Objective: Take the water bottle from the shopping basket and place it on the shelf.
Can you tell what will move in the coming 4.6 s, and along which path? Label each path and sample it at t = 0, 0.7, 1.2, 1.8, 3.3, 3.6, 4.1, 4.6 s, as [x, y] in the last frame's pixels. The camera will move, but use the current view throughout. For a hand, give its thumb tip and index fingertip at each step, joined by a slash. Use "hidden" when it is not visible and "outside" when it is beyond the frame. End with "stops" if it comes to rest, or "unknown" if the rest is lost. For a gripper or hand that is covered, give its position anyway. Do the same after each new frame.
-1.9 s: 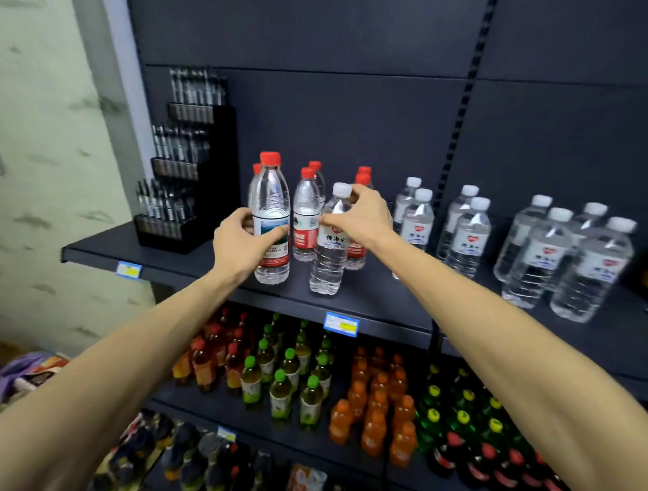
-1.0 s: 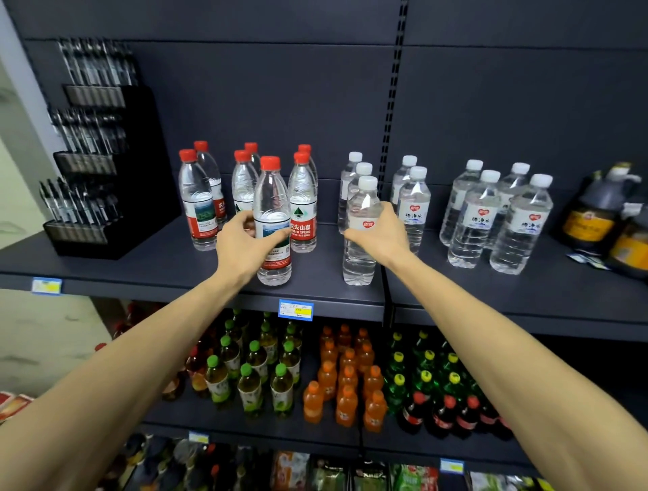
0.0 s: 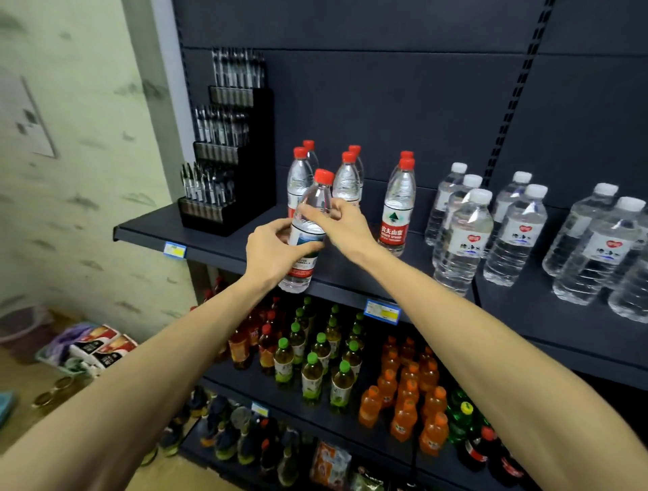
red-capped water bottle: [308, 233] [281, 212] [283, 209] [290, 210] [283, 205] stops
left hand: [322, 244]/[303, 227] [216, 220]/[203, 217] [221, 239]/[214, 232] [226, 245]/[221, 236] [208, 256]/[204, 245] [211, 260]/[206, 248] [210, 271]/[205, 258] [250, 288]/[245, 280]
right hand: [300, 213]/[310, 212] [275, 198]/[283, 184] [268, 204]/[287, 198] [278, 236]/[296, 221] [265, 237]/[311, 234] [270, 240]/[306, 237] [275, 247]/[301, 243] [280, 279]/[283, 273]

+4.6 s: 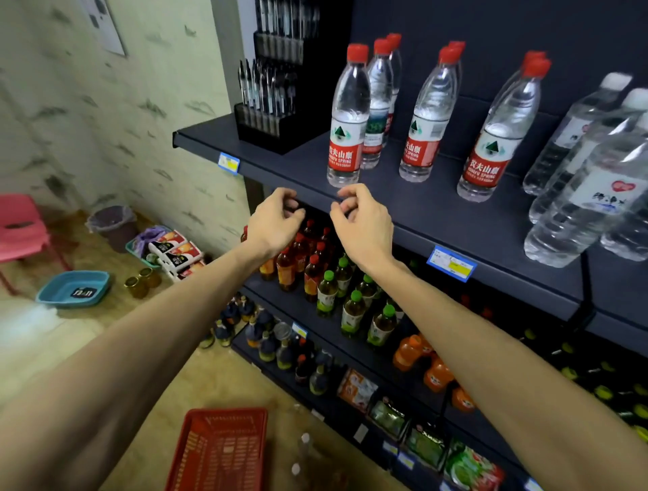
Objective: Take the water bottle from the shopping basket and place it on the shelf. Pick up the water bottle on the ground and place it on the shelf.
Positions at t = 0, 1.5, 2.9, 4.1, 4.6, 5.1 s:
red-capped water bottle: hidden [333, 467] [340, 482] [316, 393] [299, 337] [291, 260]
white-capped water bottle: [306, 444] [306, 444] [306, 443] [272, 384] [239, 330] [230, 255]
left hand: [301, 214]/[297, 204] [299, 421]/[291, 415] [313, 456]/[296, 433] [281, 384]/[268, 375] [252, 316]/[230, 305] [248, 233]/[231, 223]
right hand: [335, 207]/[339, 201] [330, 433]/[341, 429] [328, 490]/[342, 472] [305, 393]/[319, 387] [287, 326]/[306, 316] [275, 240]/[303, 242]

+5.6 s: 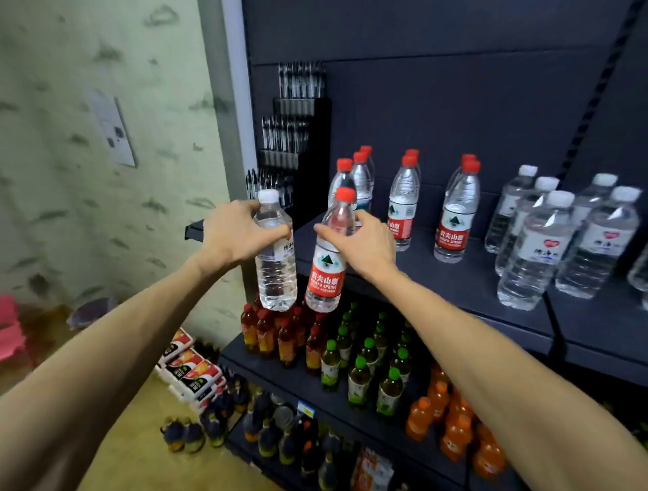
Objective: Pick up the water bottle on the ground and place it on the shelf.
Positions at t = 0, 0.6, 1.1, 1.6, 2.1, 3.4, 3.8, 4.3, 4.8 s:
red-capped water bottle: [331, 252] [389, 222] [390, 219] [395, 209] [395, 209] [395, 209] [395, 209] [395, 209] hidden
white-capped water bottle: [274, 251] [311, 222] [311, 231] [328, 238] [405, 249] [630, 270] [637, 268] [637, 268] hidden
left hand: [291, 221]/[268, 230] [329, 193]/[298, 202] [329, 205]/[300, 213] [344, 214]/[327, 211] [417, 219]/[406, 209] [583, 259]/[527, 250] [562, 267]/[506, 246] [395, 294]/[382, 273] [310, 394]/[295, 379]
right hand: [319, 222]/[343, 230] [370, 197]/[392, 206] [373, 200]/[396, 197] [344, 249]/[358, 234] [386, 272]/[405, 253] [603, 282]/[639, 276] [625, 278]/outside [437, 351]/[438, 337] [347, 416]/[350, 404]

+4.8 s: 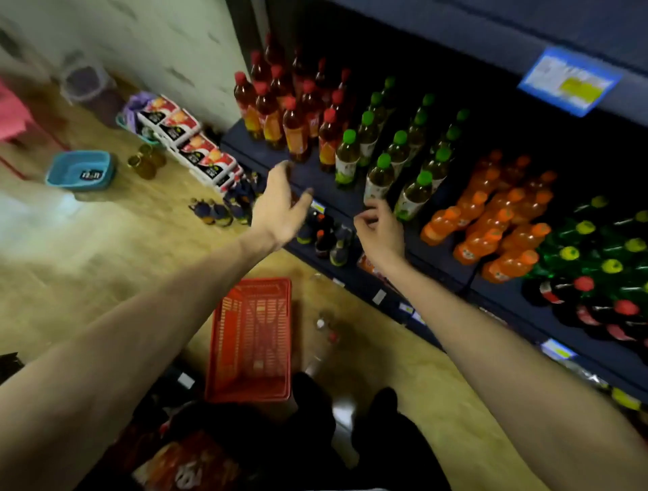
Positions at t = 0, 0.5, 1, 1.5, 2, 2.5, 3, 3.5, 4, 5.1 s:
red-capped water bottle: [332, 336] [332, 336] [332, 336] [332, 336] [334, 339] [340, 326] [334, 296] [302, 234] [282, 124] outside
white-capped water bottle: [323, 322] [323, 322] [323, 322] [323, 322] [321, 324] [319, 317] [305, 295] [251, 235] [190, 124] outside
left hand: [310, 195]/[293, 174] [319, 284]/[312, 273] [323, 313]/[313, 302] [324, 323]/[313, 313] [328, 328]/[316, 316] [328, 321]/[320, 313] [312, 292]/[299, 292] [262, 226]/[238, 231] [201, 85]/[164, 102] outside
right hand: [355, 221]/[362, 208] [349, 300]/[367, 288] [334, 329]/[351, 318] [329, 340]/[343, 325] [327, 347]/[339, 331] [336, 332]/[343, 323] [326, 298]/[333, 293] [291, 236]/[302, 227] [265, 111]/[288, 92] outside

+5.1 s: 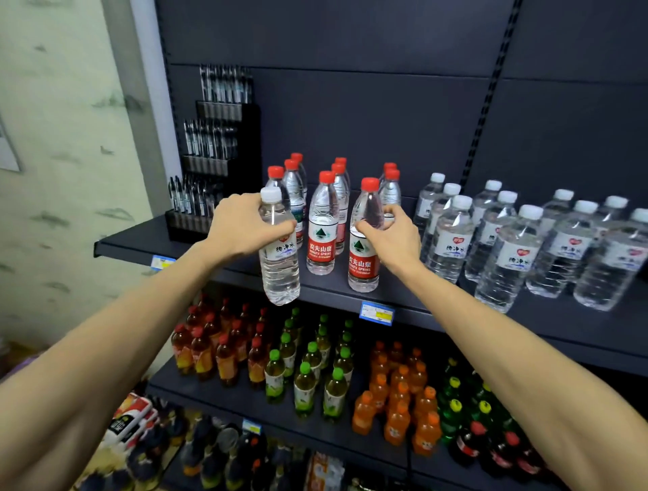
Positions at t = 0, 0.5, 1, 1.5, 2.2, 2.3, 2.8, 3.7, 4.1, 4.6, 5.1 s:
red-capped water bottle: [366, 236] [382, 233] stops
white-capped water bottle: [277, 247] [297, 245] [307, 237] [329, 253] [480, 263] [507, 267] [604, 283] [592, 273] stops
left hand: [293, 220]/[268, 224] [315, 220]/[293, 203] [323, 211]/[296, 194] [330, 214]/[314, 214] [459, 232]/[452, 251] [484, 239]/[480, 259] [583, 270]/[567, 294] [564, 276]/[553, 297] [571, 272]/[559, 300] [558, 270]/[548, 302] [551, 269]/[544, 303]
right hand: [357, 220]/[374, 214] [378, 219]/[389, 214] [371, 223]/[396, 197] [318, 276]/[336, 255] [465, 279]/[481, 265] [496, 284]/[513, 269] [591, 296]/[602, 284] [581, 285]/[598, 273] [579, 285]/[595, 273] [578, 285]/[595, 274] [629, 280]/[634, 279]

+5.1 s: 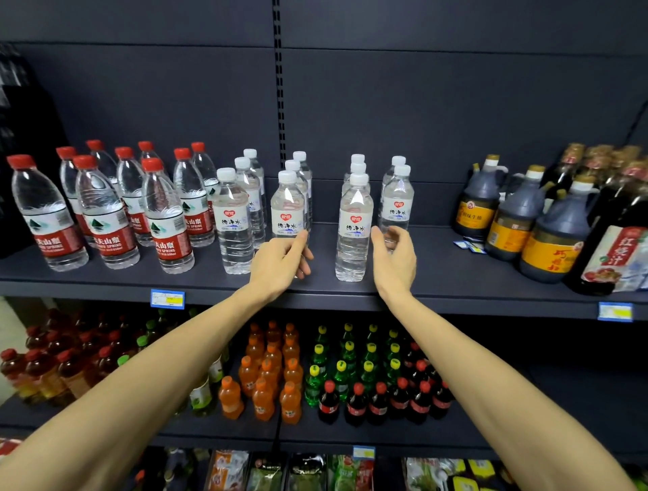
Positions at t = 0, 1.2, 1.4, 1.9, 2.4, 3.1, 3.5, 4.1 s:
red-capped water bottle: [105, 214] [105, 214] [105, 214] [105, 214] [105, 214] [93, 212] [101, 213] [80, 216]
red-capped water bottle: [166, 217] [166, 217] [166, 217] [166, 217] [166, 217] [164, 216] [159, 218] [147, 218]
left hand: [305, 230]/[310, 262] [350, 222]/[332, 213] [337, 206]/[332, 207] [231, 158]/[239, 176] [90, 168]/[97, 164] [112, 224]/[89, 203] [114, 229]/[99, 214] [64, 160]/[59, 152]
right hand: [377, 230]/[391, 228] [387, 230]/[421, 222] [396, 206]/[424, 194] [313, 129]/[333, 104] [166, 164]/[185, 137] [146, 236]/[187, 222] [150, 239]/[179, 226] [145, 159]/[176, 162]

